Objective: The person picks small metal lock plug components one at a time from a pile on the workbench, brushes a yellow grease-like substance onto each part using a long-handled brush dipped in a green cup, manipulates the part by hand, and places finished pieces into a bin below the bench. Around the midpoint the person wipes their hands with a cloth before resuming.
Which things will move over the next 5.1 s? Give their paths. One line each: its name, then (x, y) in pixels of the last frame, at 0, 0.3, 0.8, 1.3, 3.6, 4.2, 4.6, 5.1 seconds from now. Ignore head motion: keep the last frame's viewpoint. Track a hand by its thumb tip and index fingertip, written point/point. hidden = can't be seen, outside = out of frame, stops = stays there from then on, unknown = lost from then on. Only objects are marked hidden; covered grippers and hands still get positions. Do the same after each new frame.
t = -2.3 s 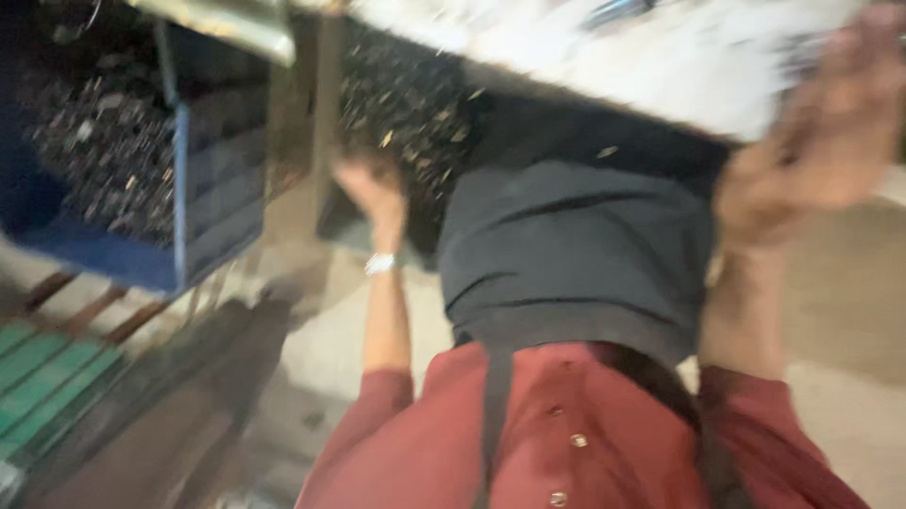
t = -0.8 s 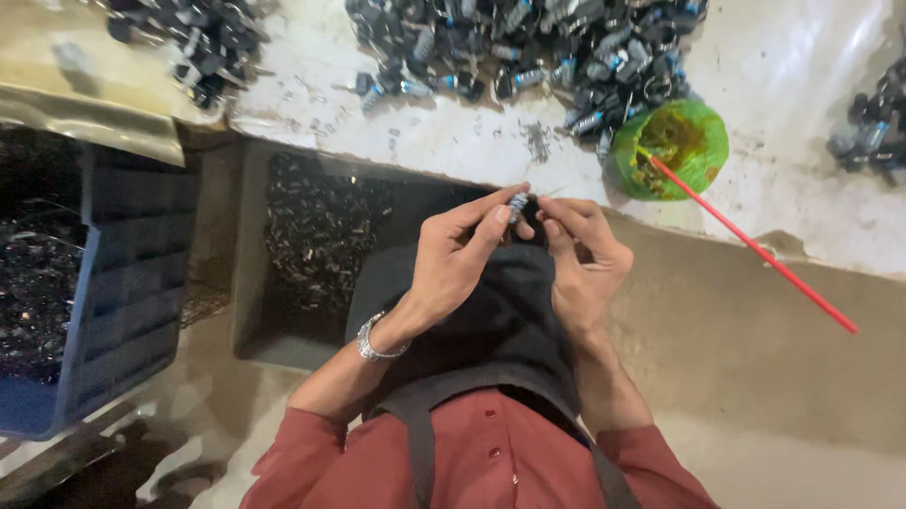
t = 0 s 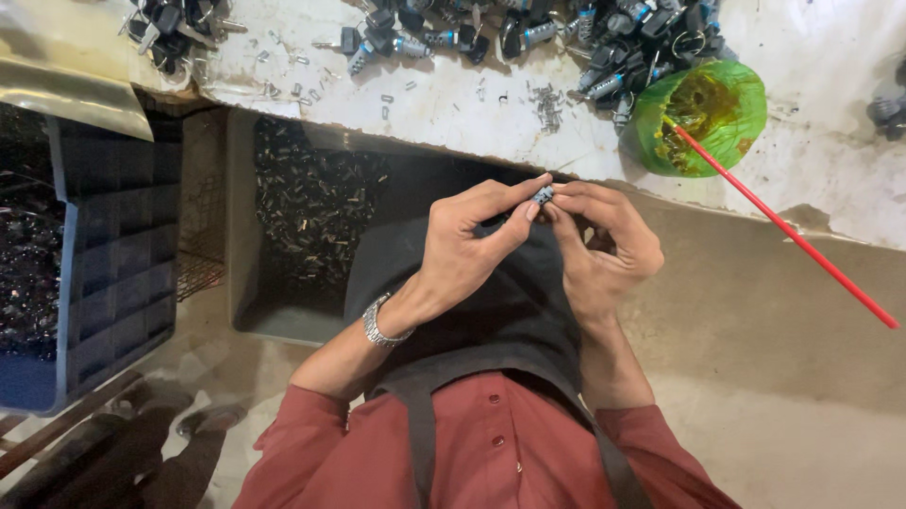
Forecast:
red long-handled brush: (783, 226) (783, 226) (783, 226) (787, 250) (690, 201) stops
dark grey cloth: hidden hidden hidden hidden outside (258, 231) (257, 240) (364, 123)
metal lock plug with key: (542, 197) (548, 210) (561, 204) (567, 184) hidden hidden hidden hidden
left hand: (532, 211)/(543, 175) (534, 223)/(550, 190) (549, 220)/(560, 180) (560, 201)/(563, 166) (122, 312)/(299, 14) (380, 483)/(236, 463) (45, 424)/(66, 179) (347, 349)/(248, 165)
right hand: (554, 205)/(566, 200) (551, 215)/(570, 201) (673, 218)/(690, 213) (820, 279)/(800, 256) (729, 418)/(877, 380) (268, 264)/(276, 188) (322, 279)/(301, 229) (364, 97)/(352, 127)

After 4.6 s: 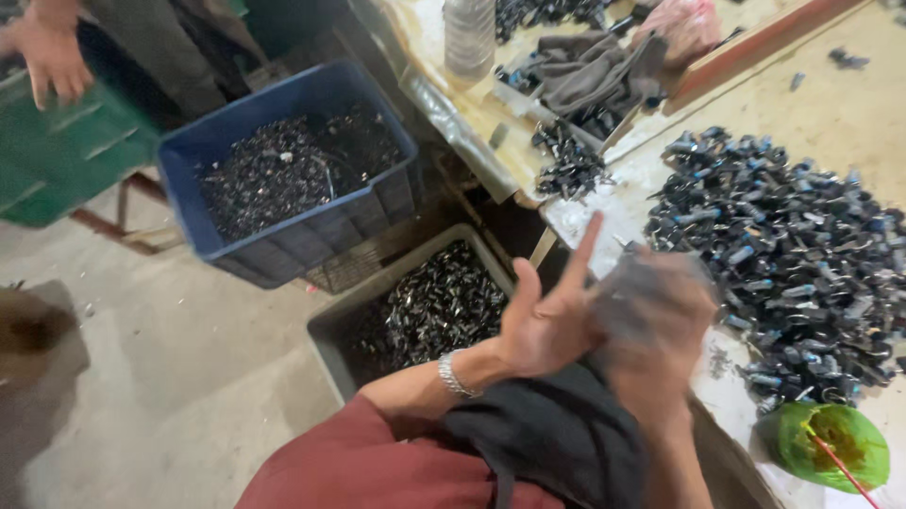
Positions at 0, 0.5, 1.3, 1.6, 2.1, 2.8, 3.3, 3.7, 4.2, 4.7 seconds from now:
dark grey cloth: (648, 294) (671, 299) (666, 298) (708, 282) (631, 332) (640, 341) (601, 318) (705, 375) (638, 354) (750, 379)
left hand: (509, 273)/(590, 217) (608, 381)/(619, 268) (593, 363)/(634, 252) (536, 297)/(614, 277) (577, 353)/(624, 352) (562, 359)/(618, 372) (614, 346)/(613, 293) (656, 392)/(647, 281) (557, 363)/(600, 357) (606, 356)/(658, 381)
right hand: (670, 332)/(669, 306) (692, 290)/(656, 296) (681, 305)/(677, 292) (740, 302)/(720, 243) (674, 326)/(638, 316) (646, 332)/(652, 335) (621, 350)/(642, 330) (692, 370)/(701, 369) (635, 345)/(667, 334) (821, 384)/(752, 360)

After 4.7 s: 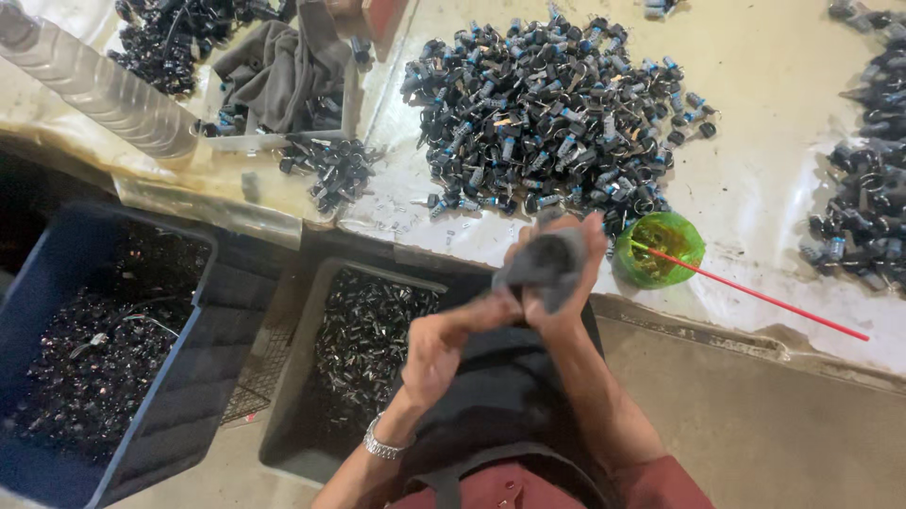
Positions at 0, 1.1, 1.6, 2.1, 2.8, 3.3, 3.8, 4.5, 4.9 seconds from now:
metal lock plug with key: hidden hidden hidden hidden (455, 197) (439, 203) (518, 275) (534, 291) (558, 312)
left hand: (424, 344)/(497, 313) (442, 112)/(535, 48) unknown

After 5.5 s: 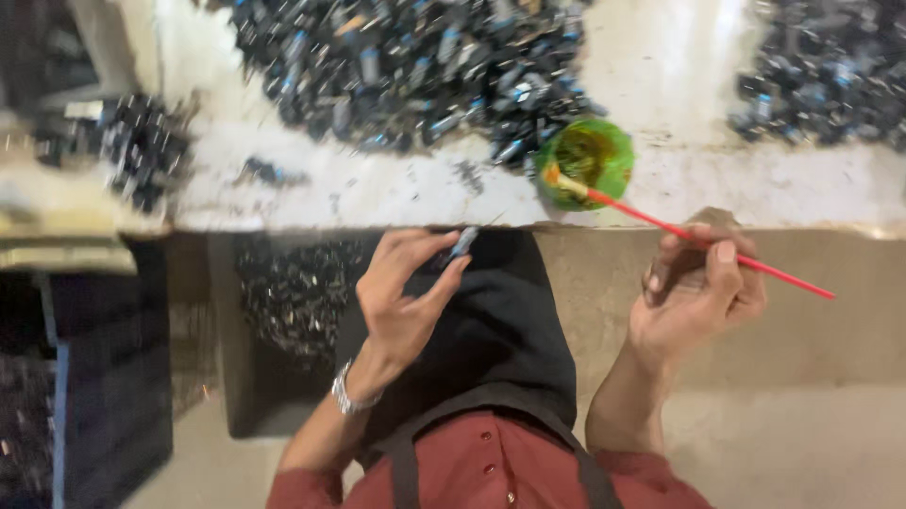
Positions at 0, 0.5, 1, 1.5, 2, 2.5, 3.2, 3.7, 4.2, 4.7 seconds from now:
red long-handled brush: (694, 238) (608, 253) (646, 211) (670, 222) (670, 222) (670, 222) (670, 222) (690, 244) (626, 263) (652, 226)
metal lock plug with key: (272, 174) (272, 174) (272, 174) (280, 232) (413, 241) (447, 242) (473, 255) (462, 251) (462, 255) hidden
left hand: (465, 260)/(451, 234) (465, 255)/(450, 231) (309, 254)/(299, 234) (273, 237)/(273, 212) (411, 256)/(398, 224) (445, 259)/(428, 229) (464, 269)/(450, 244) (462, 264)/(448, 234) (455, 271)/(440, 247) (379, 194)/(364, 160)
right hand: (725, 245)/(699, 236) (663, 260)/(639, 257) (637, 220)/(627, 217) (459, 243)/(466, 198) (472, 208)/(472, 200) (482, 223)/(482, 215) (501, 244)/(516, 241) (722, 255)/(687, 245) (664, 264)/(647, 257) (593, 229)/(594, 237)

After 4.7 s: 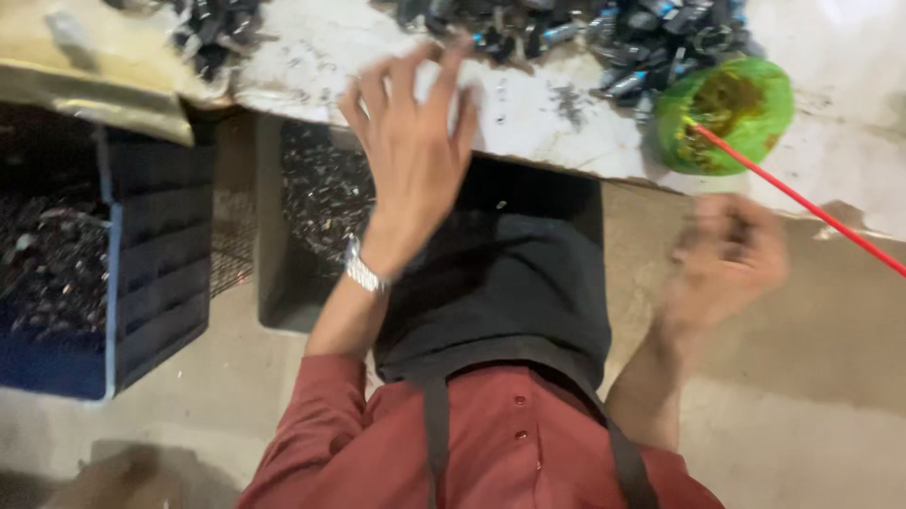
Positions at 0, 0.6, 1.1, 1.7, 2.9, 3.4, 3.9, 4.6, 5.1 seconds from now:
red long-handled brush: (804, 202) (804, 202) (804, 202) (804, 202) (752, 233) (708, 231) (809, 202) (821, 205) (821, 205)
metal lock plug with key: (478, 40) (441, 130) (534, 176) (568, 201) (584, 195) (588, 200) hidden hidden hidden
metal lock plug with key: (558, 34) (558, 34) (558, 34) (558, 34) (558, 34) (558, 34) (558, 34) (516, 135) (578, 204)
left hand: (470, 101)/(463, 55) (454, 144)/(453, 110) (531, 196)/(529, 151) (550, 220)/(554, 189) (579, 211)/(577, 174) (586, 212)/(584, 173) (465, 181)/(457, 146) (523, 149)/(510, 115) (564, 224)/(563, 196)
right hand: (707, 193)/(703, 202) (574, 169)/(600, 134) (590, 166)/(594, 151) (577, 209)/(595, 200) (819, 253)/(770, 248) (771, 257)/(731, 243) (811, 203)/(791, 192) (568, 179)/(580, 155) (593, 205)/(606, 199)

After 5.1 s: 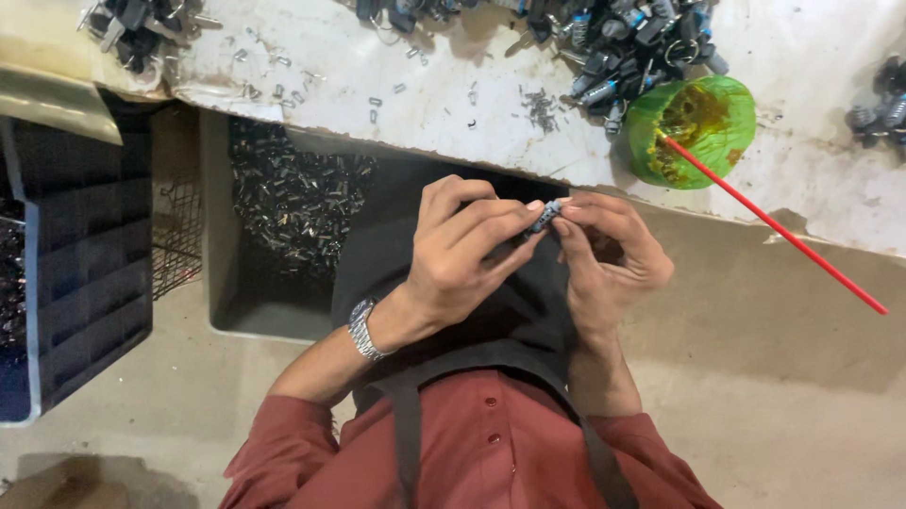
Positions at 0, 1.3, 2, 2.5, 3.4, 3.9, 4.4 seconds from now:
red long-handled brush: (772, 223) (702, 256) (756, 203) (774, 214) (774, 214) (774, 214) (822, 258)
metal lock plug with key: hidden hidden hidden hidden (532, 204) (546, 220) (549, 225)
left hand: (532, 235)/(533, 210) (555, 223)/(554, 192) (434, 188)/(423, 162) unknown
right hand: (560, 215)/(573, 210) (767, 285)/(733, 272) (797, 238)/(767, 221) (548, 189)/(573, 150) (552, 214)/(562, 205) (553, 232)/(571, 226) (839, 270)/(803, 248)

